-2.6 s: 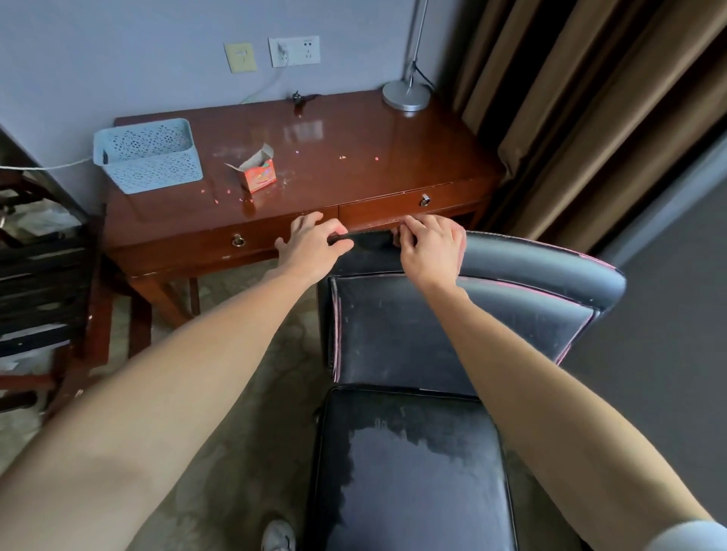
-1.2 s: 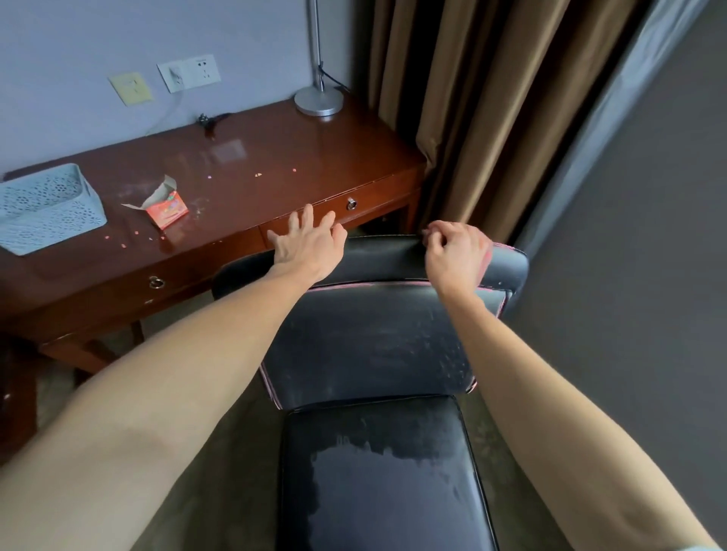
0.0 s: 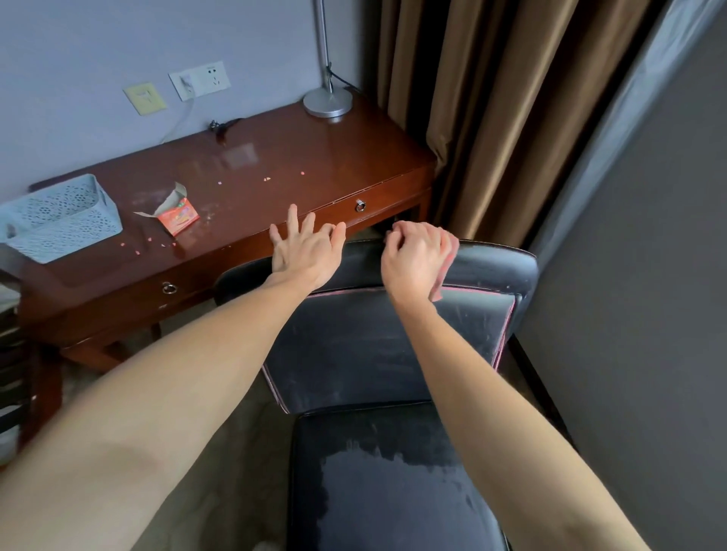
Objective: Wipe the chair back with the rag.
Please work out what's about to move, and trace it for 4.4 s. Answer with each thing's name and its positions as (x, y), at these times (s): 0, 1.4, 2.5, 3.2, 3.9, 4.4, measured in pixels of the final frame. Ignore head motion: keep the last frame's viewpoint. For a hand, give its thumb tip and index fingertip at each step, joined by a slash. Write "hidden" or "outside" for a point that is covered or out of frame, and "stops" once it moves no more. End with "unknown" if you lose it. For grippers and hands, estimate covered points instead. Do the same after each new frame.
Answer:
black leather office chair: (381, 369) (451, 374) (461, 388) (464, 387) (451, 386) (446, 381)
pink rag: (446, 259) (622, 317) (715, 395) (719, 383) (599, 393) (600, 396)
left hand: (340, 225)/(328, 224) (470, 220)/(456, 207) (561, 257)/(552, 237) (592, 271)/(568, 253) (563, 274)/(536, 254) (552, 267)/(524, 252)
right hand: (404, 231)/(394, 235) (570, 272)/(547, 282) (677, 337)/(672, 332) (722, 366)/(726, 373) (638, 394)/(623, 389) (642, 392)/(637, 393)

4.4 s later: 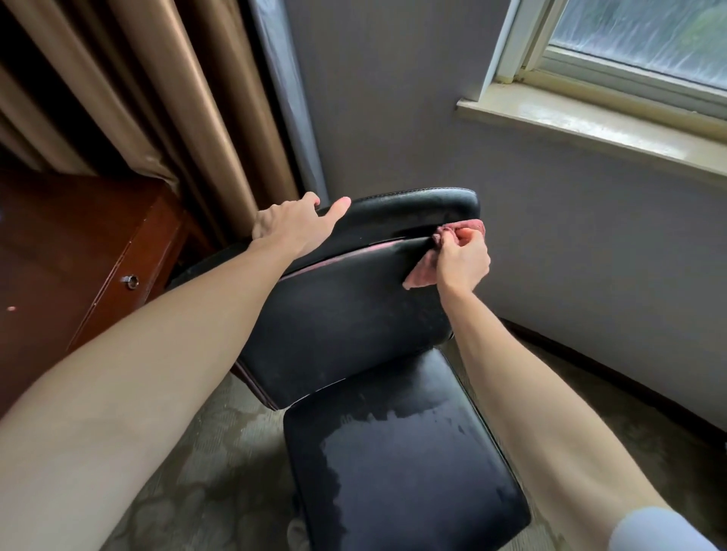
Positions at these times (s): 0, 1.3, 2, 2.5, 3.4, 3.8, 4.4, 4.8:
black leather office chair: (358, 341) (347, 345) (338, 345) (338, 355) (312, 367) (343, 355) (352, 348) (353, 351)
pink rag: (437, 252) (350, 269) (339, 268) (331, 274) (293, 291) (336, 275) (257, 296) (286, 290)
left hand: (345, 198)/(316, 202) (345, 196)/(317, 203) (344, 196)/(317, 201) (292, 208)/(277, 219) (295, 212)/(273, 227) (305, 211)/(282, 223) (286, 219)/(268, 224) (279, 232)/(267, 227)
right hand: (451, 229)/(450, 233) (362, 243)/(355, 250) (351, 245)/(346, 246) (345, 248)/(338, 249) (304, 264)/(300, 266) (349, 249)/(342, 251) (262, 279)/(260, 277) (300, 265)/(307, 261)

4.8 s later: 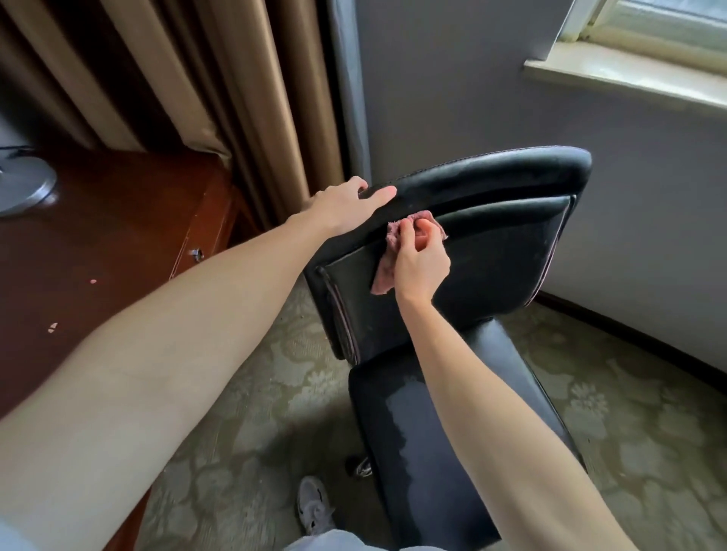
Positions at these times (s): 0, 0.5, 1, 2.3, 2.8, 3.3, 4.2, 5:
black leather office chair: (460, 304) (448, 302) (442, 301) (463, 292) (452, 306) (475, 293) (469, 296) (423, 324)
pink rag: (392, 248) (372, 254) (329, 266) (490, 196) (447, 202) (555, 204) (396, 207) (346, 264)
left hand: (393, 188)/(363, 189) (392, 185)/(364, 190) (394, 186)/(366, 187) (413, 154)/(394, 167) (439, 149)/(420, 159) (443, 149)/(423, 163) (360, 175)/(347, 195) (325, 247)/(321, 220)
right hand: (410, 221)/(411, 219) (380, 237)/(379, 233) (327, 265)/(329, 254) (516, 168)/(512, 171) (458, 190)/(451, 194) (582, 182)/(578, 183) (401, 205)/(392, 208) (348, 264)/(343, 266)

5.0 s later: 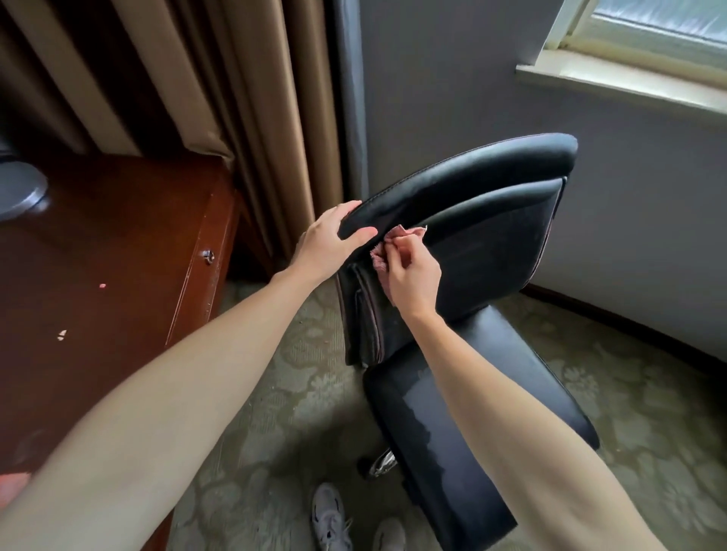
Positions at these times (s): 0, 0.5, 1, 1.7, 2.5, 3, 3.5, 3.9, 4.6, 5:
black leather office chair: (468, 298) (462, 304) (441, 337) (429, 350) (425, 343) (431, 343) (435, 339) (438, 345) (445, 338) (442, 340)
pink rag: (389, 247) (390, 263) (370, 286) (363, 303) (362, 295) (369, 302) (372, 302) (377, 331) (380, 323) (371, 352)
left hand: (371, 229)/(360, 206) (367, 243)/(361, 227) (357, 247)/(356, 242) (357, 253)/(357, 255) (361, 255)/(358, 245) (377, 269)/(361, 247) (379, 268)/(361, 241) (390, 292)/(365, 250) stops
right hand: (390, 246)/(385, 248) (394, 245)/(392, 244) (372, 287)/(367, 276) (369, 289)/(376, 289) (368, 278)/(375, 285) (376, 285)/(381, 290) (378, 286)/(384, 290) (387, 315)/(390, 322) (392, 310)/(393, 315) (386, 344)/(385, 347)

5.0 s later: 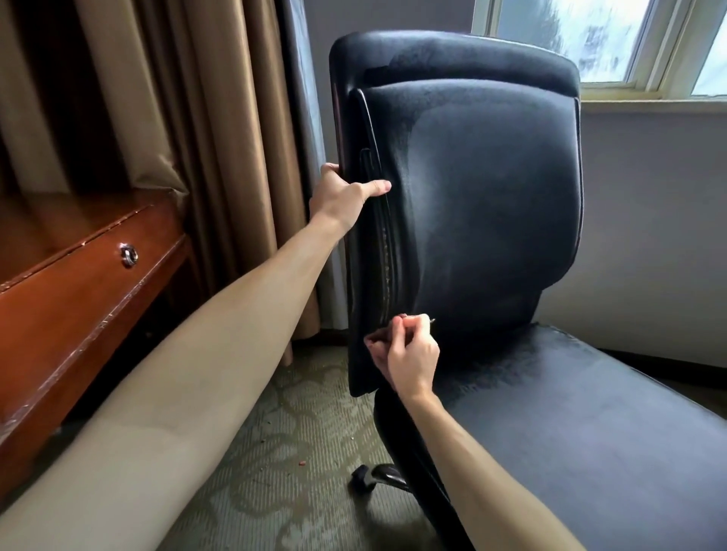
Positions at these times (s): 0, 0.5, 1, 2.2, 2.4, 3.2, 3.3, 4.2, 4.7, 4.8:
black leather office chair: (483, 273) (481, 274) (477, 263) (478, 236) (484, 221) (438, 251) (438, 251) (478, 218) (481, 220) (477, 224)
pink rag: (381, 344) (384, 289) (385, 248) (377, 203) (363, 161) (364, 152) (348, 141) (338, 85) (347, 106) (348, 141)
left hand: (393, 179)/(347, 171) (393, 182)/(344, 172) (380, 129)/(350, 138) (331, 76)/(342, 137) (338, 74)/(351, 127) (359, 118)/(359, 74) (338, 107)/(338, 62) (325, 57)/(317, 48) (333, 99)/(344, 106) (338, 133)/(346, 142)
right hand: (400, 322)/(400, 329) (399, 269)/(397, 272) (395, 227)/(397, 225) (379, 152)/(381, 158) (364, 96)/(363, 98) (361, 97)/(360, 91) (349, 88)/(345, 80) (375, 114)/(375, 79) (389, 108)/(383, 80) (388, 110)/(381, 83)

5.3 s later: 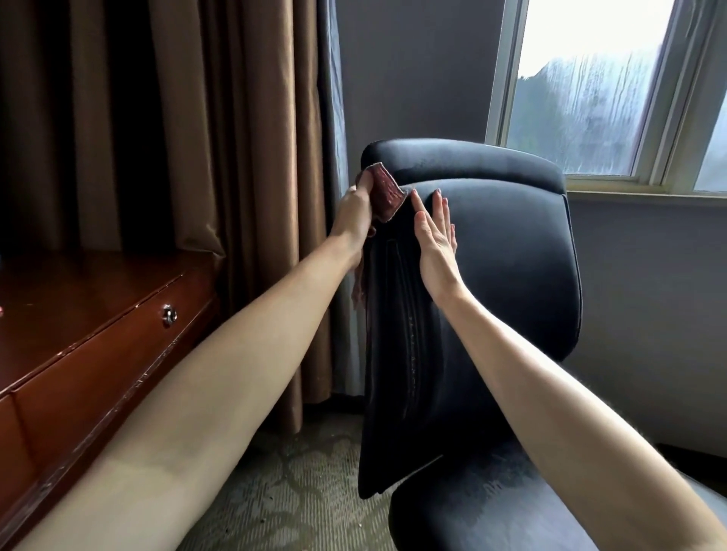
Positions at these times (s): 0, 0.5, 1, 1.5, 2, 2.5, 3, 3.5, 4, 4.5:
black leather office chair: (502, 318) (501, 314) (503, 329) (497, 329) (492, 327) (491, 336) stops
pink rag: (382, 198) (382, 220) (383, 259) (385, 320) (384, 314) (384, 307) (384, 386) (384, 361) (383, 415) (387, 356)
left hand: (374, 166)/(392, 189) (369, 188)/(381, 194) (375, 227)/(373, 217) (375, 287)/(374, 289) (375, 285)/(390, 296) (374, 274)/(378, 276) (374, 353)/(366, 332) (377, 334)/(372, 304) (373, 379)/(352, 351) (375, 328)/(362, 304)
right hand: (418, 214)/(414, 189) (414, 217)/(412, 191) (391, 281)/(426, 225) (397, 277)/(421, 229) (399, 277)/(420, 234) (391, 296)/(431, 243) (394, 295)/(426, 244) (393, 296)/(424, 248) stops

